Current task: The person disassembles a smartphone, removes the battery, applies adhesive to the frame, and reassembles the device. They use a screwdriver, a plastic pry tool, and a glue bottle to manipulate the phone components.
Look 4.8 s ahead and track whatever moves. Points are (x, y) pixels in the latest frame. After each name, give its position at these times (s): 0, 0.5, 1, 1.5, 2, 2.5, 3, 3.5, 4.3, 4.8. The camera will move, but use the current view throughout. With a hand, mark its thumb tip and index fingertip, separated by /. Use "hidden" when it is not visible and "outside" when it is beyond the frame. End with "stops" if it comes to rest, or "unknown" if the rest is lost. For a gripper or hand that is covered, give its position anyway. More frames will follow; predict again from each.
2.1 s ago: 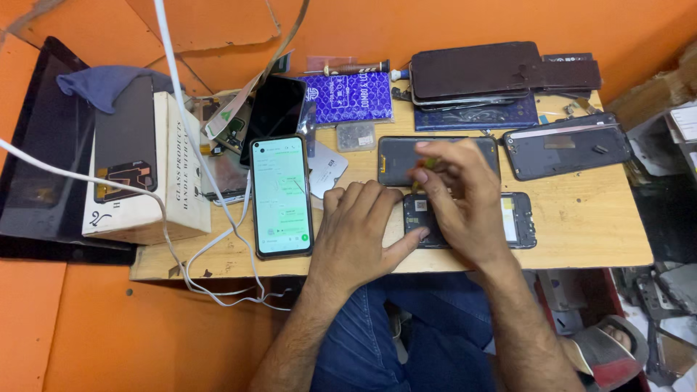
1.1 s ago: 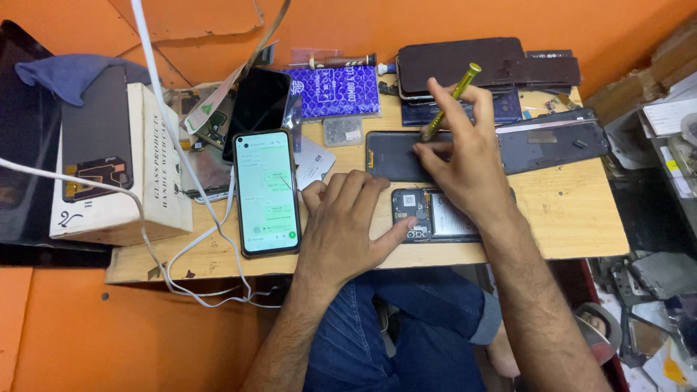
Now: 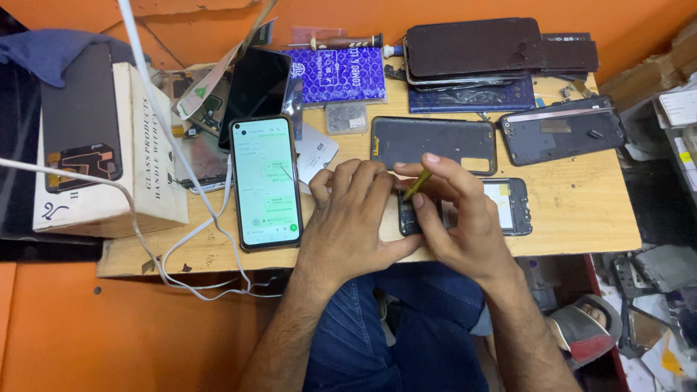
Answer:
yellow-green precision screwdriver: (418, 183) (403, 184) (402, 176) (413, 181) (455, 99) (474, 133) (420, 189) (405, 207) (412, 203) (416, 204)
left hand: (418, 241)/(391, 182) (416, 249)/(390, 181) (416, 248)/(385, 183) (415, 248)/(385, 191) (417, 253)/(383, 188) (414, 254)/(383, 188) (409, 245)/(383, 188) (405, 246)/(380, 189) (411, 250)/(379, 191) (414, 252)/(390, 191)
right hand: (415, 197)/(428, 156) (417, 185)/(407, 159) (408, 186)/(405, 157) (402, 201)/(420, 153) (419, 142)/(429, 77) (451, 153)/(460, 104) (410, 212)/(442, 159) (403, 224)/(419, 189) (395, 207)/(425, 181) (402, 211)/(423, 182)

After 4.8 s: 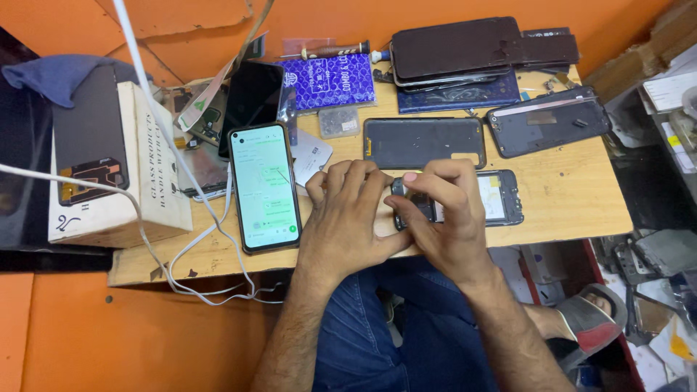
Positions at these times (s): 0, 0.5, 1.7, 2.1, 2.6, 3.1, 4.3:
yellow-green precision screwdriver: (409, 192) (480, 106) (415, 192) (411, 200) (410, 215) (417, 207) (477, 155)
left hand: (412, 238)/(385, 183) (423, 244)/(388, 183) (377, 237)/(389, 184) (378, 229)/(389, 192) (374, 218)/(389, 191) stops
right hand: (398, 200)/(415, 170) (454, 138)/(517, 72) (405, 220)/(430, 165) (403, 223)/(426, 173) (403, 225)/(428, 199) (403, 213)/(429, 187) (456, 171)/(525, 125)

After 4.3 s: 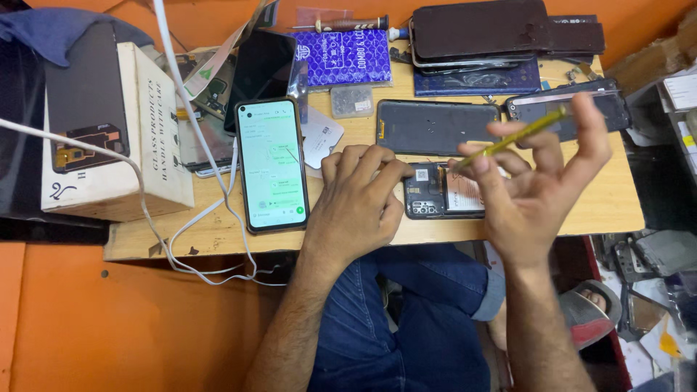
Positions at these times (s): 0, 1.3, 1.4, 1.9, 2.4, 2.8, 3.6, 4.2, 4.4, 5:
yellow-green precision screwdriver: (510, 138) (487, 178) (488, 179) (487, 187) (500, 191) (473, 201) (476, 195) (504, 188) (574, 121) (492, 73)
left hand: (388, 197)/(405, 174) (433, 233)/(414, 166) (433, 234)/(416, 165) (435, 237)/(414, 169) (434, 238)/(415, 171) (434, 238)/(416, 170) (434, 238)/(413, 169) (432, 240)/(411, 170) (434, 243)/(413, 171) (436, 241)/(429, 163)
right hand: (482, 155)/(569, 108) (467, 203)/(523, 150) (468, 202)/(524, 150) (467, 206)/(516, 162) (472, 203)/(531, 172) (476, 209)/(501, 183) (473, 202)/(502, 177) (485, 202)/(549, 160) (536, 132)/(641, 95) (450, 123)/(471, 54)

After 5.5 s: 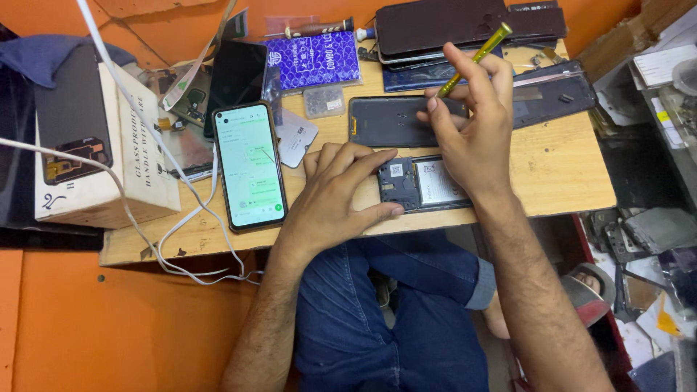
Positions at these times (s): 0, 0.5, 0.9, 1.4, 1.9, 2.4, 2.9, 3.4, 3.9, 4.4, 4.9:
yellow-green precision screwdriver: (470, 64) (494, 61) (514, 64) (535, 63) (531, 136) (497, 214) (430, 167) (408, 172) (399, 171) (482, 159) (472, 225)
opened smartphone with exposed battery: (441, 182) (441, 182) (441, 182) (441, 182) (448, 185) (449, 193) (446, 198) stops
small black motherboard cover: (399, 184) (409, 179) (373, 109) (356, 111) stops
left hand: (401, 221)/(392, 155) (410, 218)/(406, 150) (384, 134)/(362, 77) (407, 195)/(397, 145) (404, 225)/(389, 173) (390, 220)/(383, 178) (372, 213)/(366, 163) (359, 206)/(369, 178) (359, 203)/(367, 175) (353, 195)/(362, 165) (365, 201)/(371, 171)
right hand: (433, 96)/(446, 46) (454, 92)/(472, 48) (474, 90)/(497, 48) (493, 84)/(521, 46) (520, 163)/(549, 137) (481, 200)/(485, 183) (425, 177)/(415, 165) (408, 180)/(395, 161) (405, 172)/(388, 161) (466, 173)/(461, 170) (440, 220)/(444, 188)

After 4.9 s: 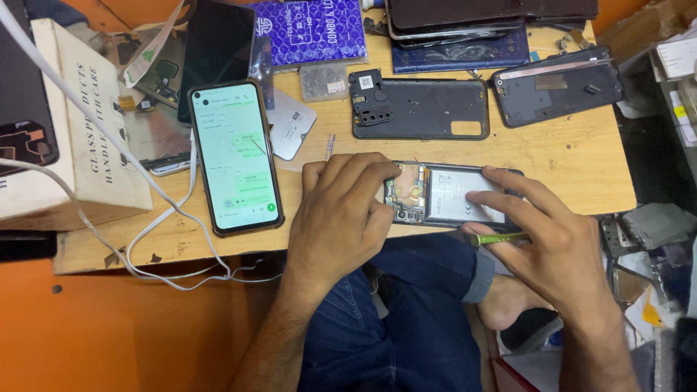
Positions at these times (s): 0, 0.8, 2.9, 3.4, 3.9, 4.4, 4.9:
yellow-green precision screwdriver: (503, 237) (516, 175) (474, 142) stops
opened smartphone with exposed battery: (454, 196) (455, 199) (414, 214) (421, 207) (409, 199) (410, 195) (414, 199)
flat metal pry tool: hidden hidden outside outside (541, 207) (512, 240) (525, 213)
left hand: (383, 209)/(392, 174) (426, 243)/(395, 163) (413, 186)/(412, 141) (377, 163)/(424, 149) (381, 161)/(414, 136) (390, 160)/(416, 137) (394, 162)/(417, 142)
right hand: (469, 232)/(476, 196) (521, 187)/(508, 159) outside outside (491, 195)/(531, 199) (472, 202)/(517, 210) (484, 199)/(508, 197)

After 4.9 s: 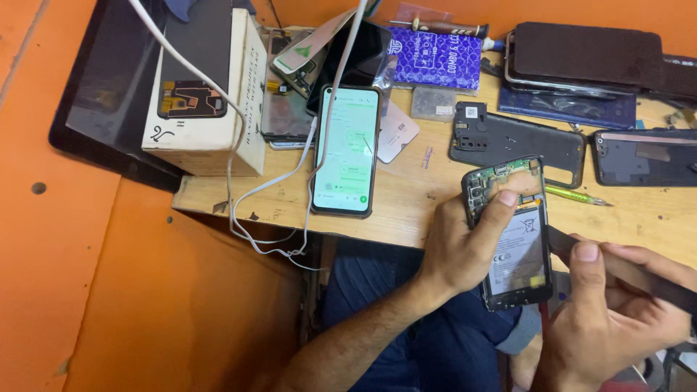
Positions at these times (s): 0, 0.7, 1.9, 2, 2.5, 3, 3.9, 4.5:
opened smartphone with exposed battery: (507, 233) (515, 237) (509, 256) (507, 256) (513, 244) (508, 247) (514, 251) (561, 214)
flat metal pry tool: (626, 272) (613, 294) (619, 248) (622, 250) (601, 330) (625, 304) (604, 262) outside
left hand: (508, 193)/(527, 182) (515, 199)/(534, 185) (517, 223)/(537, 215) (515, 223)/(536, 217) (510, 210)/(532, 201) (515, 218)/(533, 208) (520, 217)/(540, 212) (537, 257)/(541, 178)
right hand: (583, 249)/(609, 253) (581, 249)/(612, 267) (597, 241)/(603, 239) (597, 240)/(608, 239) (566, 286)/(602, 299) (584, 290)/(608, 295) (576, 267)/(581, 264) (625, 206)/(636, 194)

